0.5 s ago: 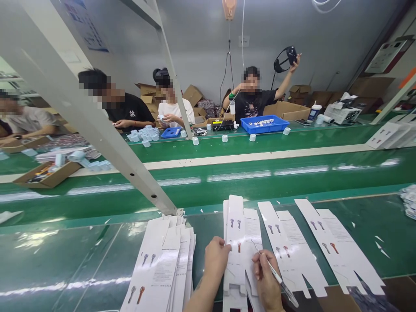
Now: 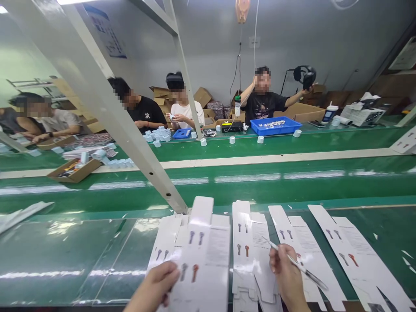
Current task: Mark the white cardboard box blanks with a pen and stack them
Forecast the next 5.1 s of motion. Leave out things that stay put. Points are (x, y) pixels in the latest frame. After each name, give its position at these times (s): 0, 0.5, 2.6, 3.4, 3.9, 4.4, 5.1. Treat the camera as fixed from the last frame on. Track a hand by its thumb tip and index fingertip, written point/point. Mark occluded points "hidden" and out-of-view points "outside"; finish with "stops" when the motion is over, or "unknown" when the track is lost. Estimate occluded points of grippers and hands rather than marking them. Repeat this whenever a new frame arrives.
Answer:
white pen: (296, 263) (271, 248) (279, 262) (289, 268) (270, 243) (274, 272) (286, 269)
white cardboard box blank: (203, 267) (174, 268) hidden hidden hidden hidden hidden
white cardboard box blank: hidden hidden (251, 256) (253, 254) (156, 274) stops
left hand: (186, 268)/(176, 283) (192, 264)/(193, 274) (206, 266)/(207, 279) (240, 252)/(233, 267) unknown
right hand: (282, 248)/(278, 254) (257, 236)/(259, 245) (259, 251)/(263, 261) (277, 254)/(281, 270) (256, 235)/(259, 243) (257, 260)/(261, 271) (271, 255)/(273, 269)

